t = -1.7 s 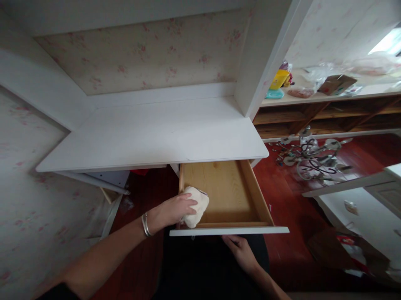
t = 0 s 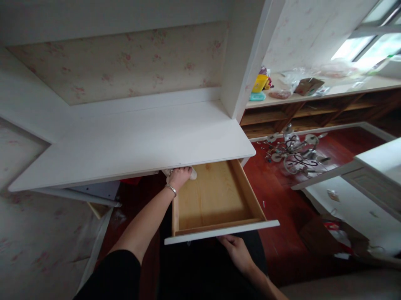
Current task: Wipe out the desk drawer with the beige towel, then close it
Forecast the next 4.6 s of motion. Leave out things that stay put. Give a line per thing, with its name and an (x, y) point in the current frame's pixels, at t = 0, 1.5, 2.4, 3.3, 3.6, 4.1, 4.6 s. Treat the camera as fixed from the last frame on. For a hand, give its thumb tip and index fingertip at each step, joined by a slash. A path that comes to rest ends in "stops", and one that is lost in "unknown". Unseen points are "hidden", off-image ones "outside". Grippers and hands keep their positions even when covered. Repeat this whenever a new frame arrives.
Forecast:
beige towel with dark pattern: (180, 174) hidden (234, 167) (250, 202) (226, 206) (183, 213) (134, 231)
wooden desk drawer with white front: (213, 200) (215, 199) (215, 200) (213, 198) (215, 199) (216, 200) (212, 186)
right hand: (220, 235)/(215, 241) (222, 234)/(220, 246) (222, 232)/(219, 242) (222, 234)/(220, 244) (221, 235)/(223, 249) (221, 236)/(217, 245) (213, 209)/(209, 210)

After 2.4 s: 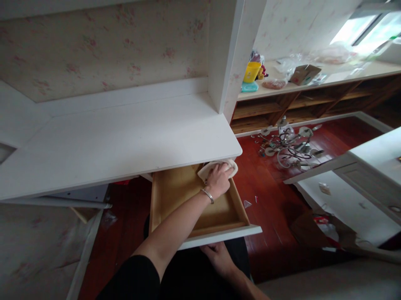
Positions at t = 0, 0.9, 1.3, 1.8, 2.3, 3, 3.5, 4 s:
beige towel with dark pattern: (217, 170) (232, 210) (203, 218) (148, 232) (78, 265) (129, 250) (148, 194) hidden
wooden desk drawer with white front: (197, 207) (195, 205) (198, 205) (198, 206) (194, 191) (187, 174) (190, 171) (190, 171)
left hand: (226, 177)/(235, 170) (236, 230)/(248, 230) unknown
right hand: (201, 244)/(198, 254) (200, 247)/(199, 256) (200, 246)/(203, 260) (199, 249)/(197, 257) (193, 218)/(191, 217) (187, 178)/(187, 174) (219, 214)/(220, 212) (221, 227)/(219, 226)

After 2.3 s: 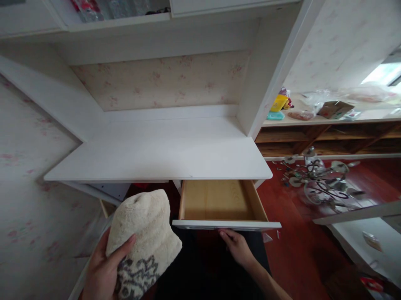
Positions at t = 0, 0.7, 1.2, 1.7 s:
beige towel with dark pattern: (143, 242) (168, 245) (182, 198) hidden
wooden desk drawer with white front: (222, 205) (214, 187) stops
left hand: (135, 232)/(123, 220) (156, 231)/(150, 225) (182, 195)/(174, 189) unknown
right hand: (222, 232)/(217, 232) (215, 191)/(214, 187) (245, 236)/(244, 234) (247, 252)/(243, 251)

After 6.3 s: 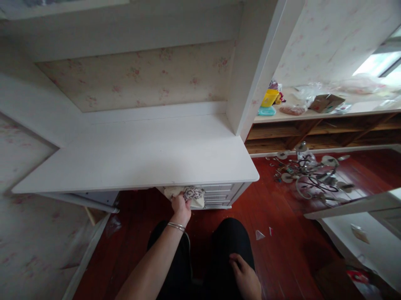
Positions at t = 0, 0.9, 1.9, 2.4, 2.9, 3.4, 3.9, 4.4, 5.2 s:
beige towel with dark pattern: (198, 176) (166, 123) (184, 152) stops
right hand: (234, 260)/(230, 258) (234, 260)/(230, 257) (226, 159)/(230, 153) (224, 161)/(227, 156) (223, 162)/(227, 156) (226, 161)/(227, 157) (229, 162)/(229, 160) (229, 163)/(230, 165) (204, 192)/(203, 197)

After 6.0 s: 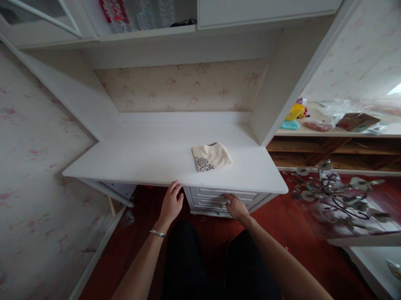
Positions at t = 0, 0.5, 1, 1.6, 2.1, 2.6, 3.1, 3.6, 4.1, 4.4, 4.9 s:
beige towel with dark pattern: (211, 157) (211, 157) (211, 157) (211, 157) (209, 157) (240, 156) (222, 221) (214, 241) (209, 231) (207, 231) (208, 205)
wooden desk drawer with white front: (226, 195) (231, 200) (234, 224) (234, 235) (235, 233) (235, 236) (234, 234) stops
left hand: (181, 193)/(183, 185) (184, 201)/(183, 195) (184, 238)/(183, 228) (181, 257)/(183, 245) (180, 257)/(182, 247) (181, 258)/(183, 250) (182, 253)/(184, 252) (182, 253)/(185, 255) (182, 253)/(186, 256) (182, 254)/(186, 262) (182, 254)/(186, 264)
right hand: (229, 204)/(223, 197) (231, 216)/(224, 210) (238, 270)/(228, 266) (234, 193)/(230, 191) (217, 159)/(223, 160) (246, 152)/(245, 149) (245, 247)/(232, 237) (222, 256)/(217, 247) (211, 249)/(201, 236) (206, 255)/(193, 237) (203, 213)/(196, 206)

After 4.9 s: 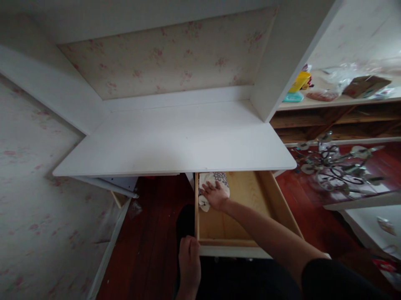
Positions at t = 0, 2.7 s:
beige towel with dark pattern: (213, 188) (213, 209)
right hand: (209, 197)/(201, 191) (219, 223)/(203, 218)

